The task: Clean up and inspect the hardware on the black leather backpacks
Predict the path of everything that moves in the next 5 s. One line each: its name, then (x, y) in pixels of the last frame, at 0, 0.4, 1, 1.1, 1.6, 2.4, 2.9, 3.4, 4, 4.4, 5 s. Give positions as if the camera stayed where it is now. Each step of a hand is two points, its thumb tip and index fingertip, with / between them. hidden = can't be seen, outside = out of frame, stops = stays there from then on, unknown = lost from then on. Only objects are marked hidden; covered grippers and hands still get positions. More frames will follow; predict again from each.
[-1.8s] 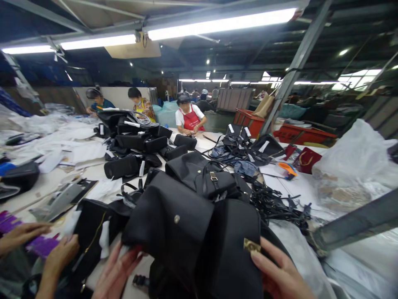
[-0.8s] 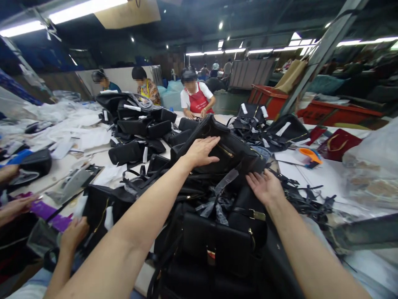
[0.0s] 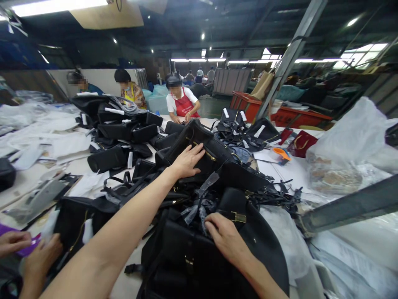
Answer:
black leather backpack with open flap: (205, 158) (202, 155) (200, 157) (200, 157) (200, 157) (200, 157) (200, 157) (177, 170) (188, 162) (177, 167) (178, 165)
black leather backpack with gold clasp: (193, 261) (193, 260) (192, 263) (186, 265) (183, 264) (184, 270) (186, 273) (179, 266) (180, 261) (183, 269) (181, 261)
left hand: (198, 171)/(205, 152) (193, 173)/(199, 161) (215, 234)/(206, 229) (206, 231)/(199, 233) (199, 228)/(192, 233) (209, 241)/(200, 230) (194, 232)/(188, 233) (206, 194)/(200, 213) (212, 192)/(211, 184) (204, 219)/(204, 201) (194, 208)/(198, 201)
right hand: (207, 223)/(203, 224) (209, 207)/(204, 207) (212, 210)/(207, 209) stops

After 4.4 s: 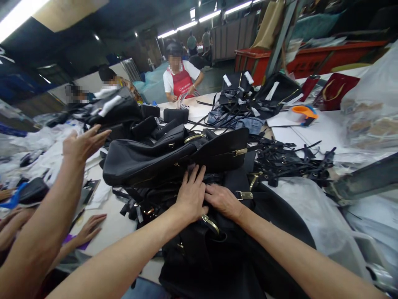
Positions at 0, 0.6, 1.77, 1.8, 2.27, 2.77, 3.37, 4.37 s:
black leather backpack with open flap: (165, 159) (167, 156) (162, 163) (162, 163) (157, 164) (156, 166) (156, 166) (155, 183)
black leather backpack with gold clasp: (194, 253) (193, 246) (191, 247) (191, 247) (186, 245) (184, 244) (187, 248) (190, 252)
left hand: (206, 207)/(204, 188) (196, 197)/(198, 189) (193, 197)/(198, 199) (193, 196)/(198, 199) (190, 196)/(200, 194) (193, 197)/(200, 194) (191, 201)/(198, 199) (194, 191)/(202, 183)
right hand: (205, 197)/(203, 198) (210, 190)/(209, 190) (205, 207)/(198, 200) (204, 206)/(197, 199) (198, 202)/(200, 195) unknown

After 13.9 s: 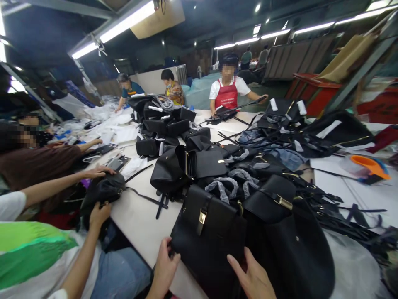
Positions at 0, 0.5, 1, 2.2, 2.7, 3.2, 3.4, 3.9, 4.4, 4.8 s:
black leather backpack with gold clasp: (206, 237) (206, 241) (198, 240) (204, 247) (204, 254) (202, 254) (201, 256) (204, 254) stops
left hand: (177, 256)/(172, 241) (204, 236)/(203, 231) (194, 246)/(197, 253) (187, 235)/(184, 240) (173, 217)/(181, 213) (184, 237)/(184, 215) (183, 235)/(184, 215) (182, 231)/(181, 210) (244, 255)/(250, 254) (244, 252)/(242, 263)
right hand: (230, 255)/(232, 252) (228, 268)/(228, 264) (206, 249)/(200, 245) (213, 250)/(209, 244) (219, 258)/(216, 256) unknown

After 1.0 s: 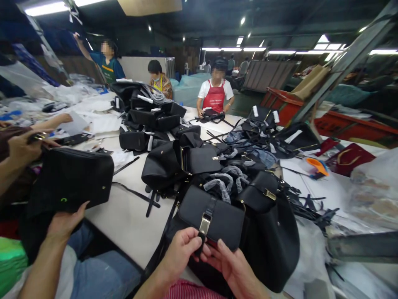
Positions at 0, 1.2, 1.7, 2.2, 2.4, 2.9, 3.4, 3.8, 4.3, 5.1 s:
black leather backpack with gold clasp: (206, 233) (212, 239) (215, 245) (210, 245) (211, 247) (211, 245) (216, 244) (218, 243) (215, 245) (209, 241)
left hand: (203, 238)/(204, 245) (197, 228)/(190, 234) (185, 212)/(188, 208) (194, 231)/(188, 209) (195, 229)/(188, 210) (188, 226)/(184, 204) (251, 240)/(256, 239) (253, 238)/(252, 247) (255, 242)/(253, 253) (254, 254)/(269, 258)
right hand: (219, 240)/(208, 237) (223, 240)/(214, 235) (230, 246)/(222, 245) unknown

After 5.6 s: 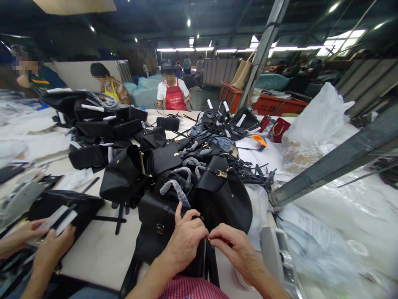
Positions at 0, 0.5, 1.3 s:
left hand: (202, 232)/(209, 241) (203, 232)/(207, 241) (201, 218)/(204, 230)
right hand: (211, 240)/(210, 245) (212, 235)/(213, 242) (214, 230)/(214, 231)

